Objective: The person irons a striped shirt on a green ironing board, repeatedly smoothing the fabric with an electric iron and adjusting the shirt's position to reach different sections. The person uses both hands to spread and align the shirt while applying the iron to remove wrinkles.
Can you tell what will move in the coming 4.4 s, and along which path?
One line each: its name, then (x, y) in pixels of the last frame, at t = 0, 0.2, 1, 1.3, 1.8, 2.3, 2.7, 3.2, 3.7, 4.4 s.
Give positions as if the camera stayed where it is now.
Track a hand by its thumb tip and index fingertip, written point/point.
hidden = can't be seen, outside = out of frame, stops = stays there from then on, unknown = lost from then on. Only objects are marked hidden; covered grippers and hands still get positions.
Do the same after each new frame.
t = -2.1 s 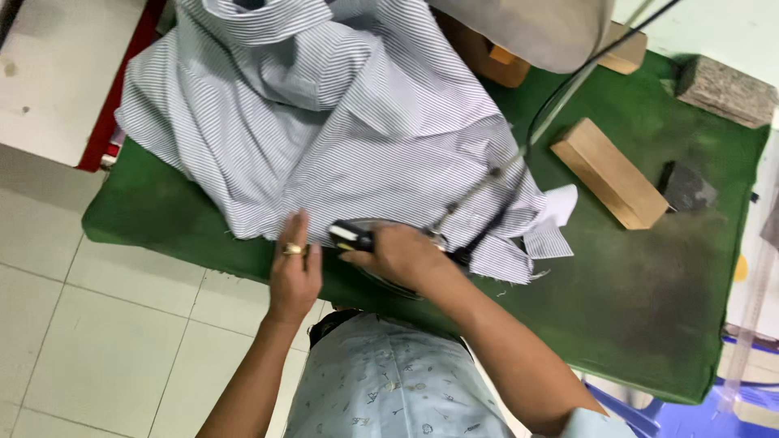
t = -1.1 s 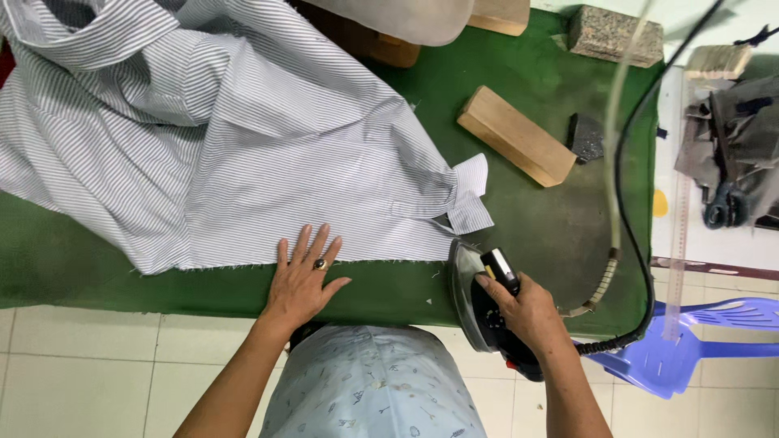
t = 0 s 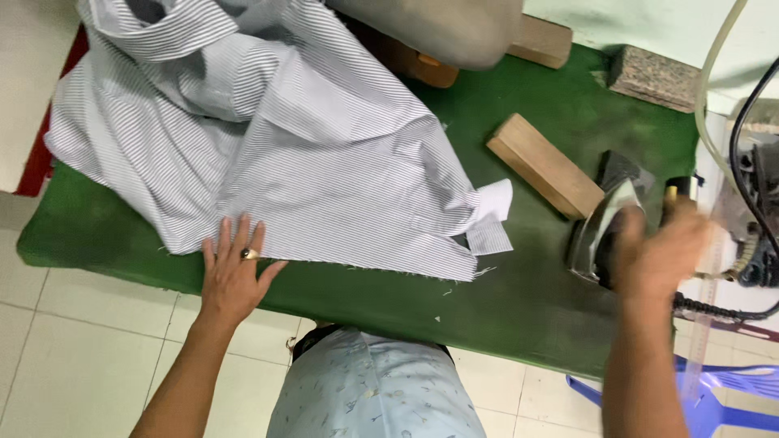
striped shirt: (262, 146) (264, 148) (288, 167) (289, 161) (335, 182) (341, 180) (341, 190) (380, 157) (365, 163) (362, 170)
left hand: (286, 272)/(265, 229) (284, 273)/(269, 235) (349, 296)/(352, 288) (234, 238)/(239, 239) (275, 224)/(282, 213) (210, 254)/(194, 240) (219, 244)/(183, 217) (292, 130)/(273, 97) (226, 245)/(222, 212) (378, 310)/(382, 272)
right hand: (620, 212)/(652, 212) (467, 257)/(493, 268) (440, 245)/(456, 234) (359, 223)/(357, 212) (448, 234)/(484, 215) (448, 245)/(485, 222) (370, 243)/(369, 217) (412, 185)/(446, 173) (390, 283)/(410, 245) (408, 332)/(423, 296)

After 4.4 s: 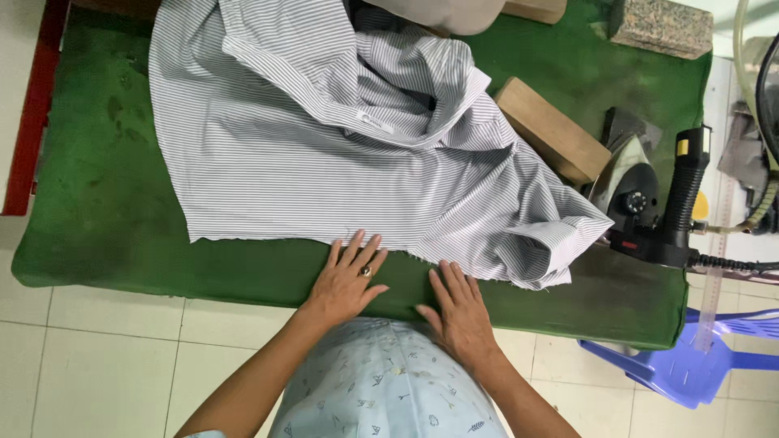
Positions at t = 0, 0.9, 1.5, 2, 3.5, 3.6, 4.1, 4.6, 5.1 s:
black and silver steam iron: (645, 204) (645, 204) (682, 257) (451, 275) (219, 231) (224, 241) (356, 244) (450, 290) (473, 330)
left hand: (388, 295)/(389, 257) (424, 291)/(415, 250) (405, 276)/(397, 247) (360, 272)/(351, 245) (166, 295)/(145, 268) (152, 292)/(132, 264) (274, 234)/(254, 198) (307, 232)/(288, 191) (380, 274)/(380, 229)
right hand: (421, 314)/(434, 277) (650, 213)/(678, 214) (699, 226)/(701, 266) (407, 257)/(440, 269) (158, 276)/(181, 254) (170, 280)/(185, 261) (316, 268)/(329, 247) (415, 279)/(439, 280) (446, 302)/(465, 307)

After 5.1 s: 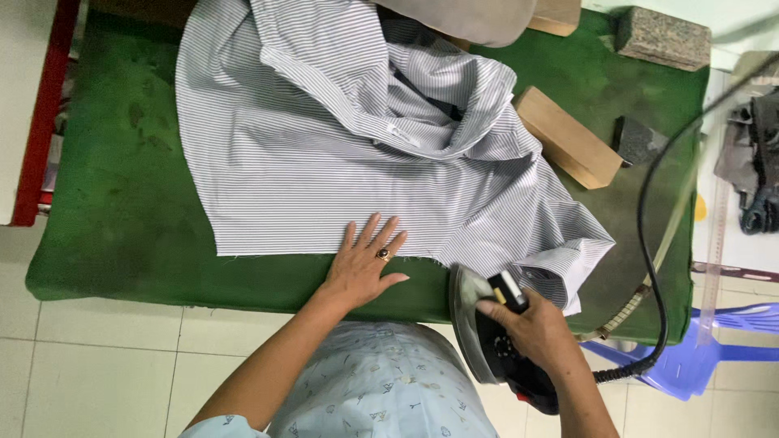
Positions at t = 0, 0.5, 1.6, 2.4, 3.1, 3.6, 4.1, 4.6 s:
striped shirt: (371, 152) (371, 152) (371, 152) (371, 152) (389, 158) (350, 206) (354, 210) (269, 209)
black and silver steam iron: (505, 335) (494, 297) (587, 320) (769, 198) (739, 190) stops
left hand: (407, 282)/(407, 237) (391, 283)/(379, 234) (353, 264)/(344, 239) (365, 262)/(355, 247) (391, 183)/(380, 195) (262, 307)/(232, 322) (244, 311)/(242, 313) outside
right hand: (483, 309)/(498, 312) (455, 265)/(480, 282) (497, 313)/(509, 294) (679, 161)/(700, 194) (553, 246)/(591, 215) (533, 277)/(532, 249) (458, 163)/(454, 147) (362, 368)/(362, 337)

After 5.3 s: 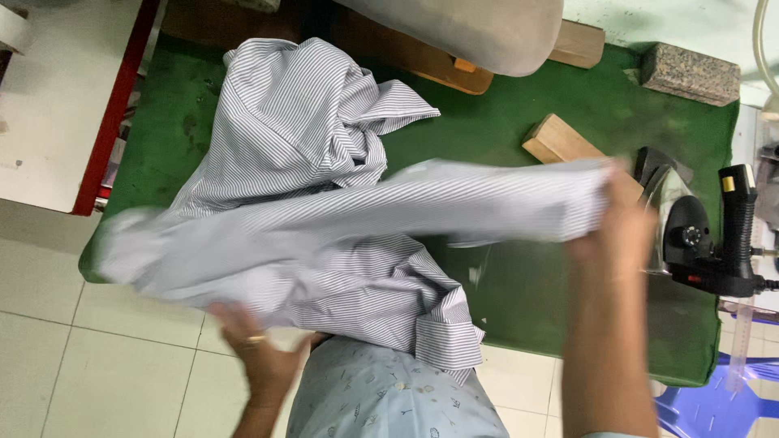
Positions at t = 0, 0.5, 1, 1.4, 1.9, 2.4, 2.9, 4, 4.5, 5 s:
striped shirt: (323, 219) (330, 218) (260, 200) (309, 197) (306, 190) (309, 198) (332, 163) (340, 190) (322, 196) (335, 197)
left hand: (320, 342)/(236, 308) (177, 286)/(178, 278) outside (383, 191)/(375, 184) (307, 223)/(304, 222) (284, 195)/(280, 188) (272, 106)/(263, 85) (303, 260)/(309, 262) (325, 249)/(325, 248) (328, 248)/(329, 244)
right hand: (610, 171)/(598, 175) (730, 198)/(724, 218) (635, 319)/(625, 330) (584, 327)/(587, 318) (536, 335)/(541, 353) (563, 327)/(559, 348) (652, 286)/(652, 303) (538, 273)/(543, 262) (546, 281)/(545, 278) (534, 307)/(535, 302)

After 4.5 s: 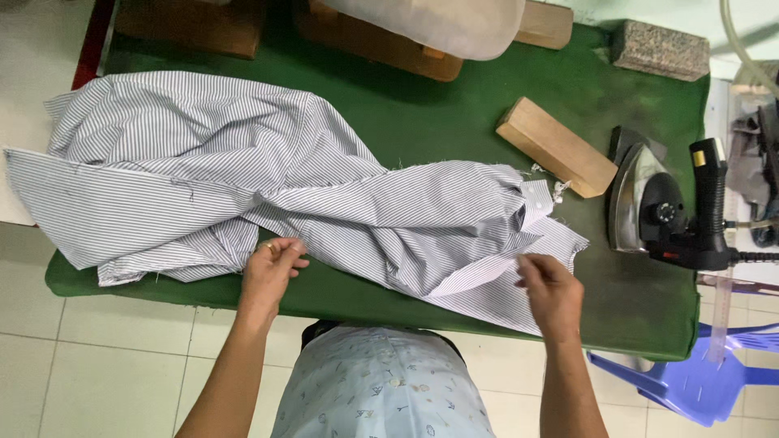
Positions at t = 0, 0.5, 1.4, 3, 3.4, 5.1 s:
striped shirt: (298, 195) (310, 195) (319, 221) (364, 181) (360, 188) (364, 155)
left hand: (299, 249)/(300, 248) (302, 248)/(303, 244) (381, 271)/(367, 287) (473, 330)/(478, 311) (221, 249)/(204, 254) (395, 322)/(414, 322)
right hand: (523, 269)/(523, 266) (514, 296)/(515, 290) (418, 290)/(410, 243) outside (374, 283)/(380, 249) (548, 128)/(557, 114)

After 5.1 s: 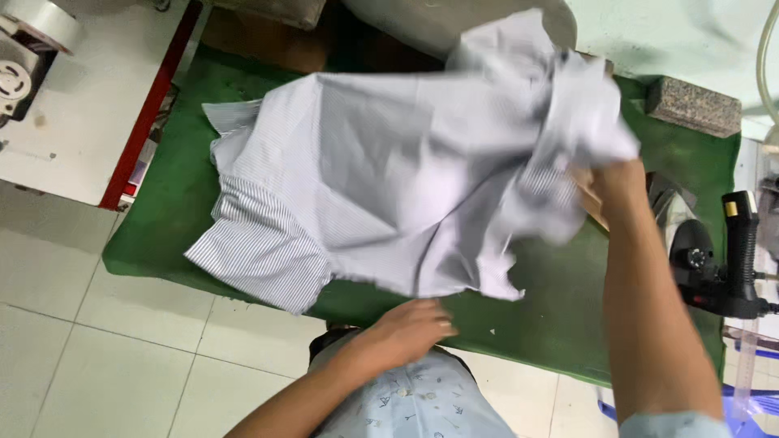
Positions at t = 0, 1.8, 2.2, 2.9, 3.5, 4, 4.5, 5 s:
striped shirt: (408, 176) (396, 90) (349, 137) (349, 167) (371, 170) (390, 176) stops
black and silver steam iron: (706, 258) (706, 258) (706, 258) (706, 258) (706, 258) (706, 258) (706, 258) (756, 258)
left hand: (427, 338)/(444, 340) outside (248, 186)/(247, 197) (231, 207)/(233, 225) (468, 330)/(484, 312) (496, 336)/(496, 330) (495, 347)/(503, 335) (491, 346)/(516, 335)
right hand: (588, 168)/(596, 157) (683, 137)/(689, 136) (502, 174)/(507, 175) (515, 284)/(522, 282) (502, 316)/(509, 319) (508, 320)/(513, 323) (513, 330)/(524, 334) (722, 224)/(729, 248)

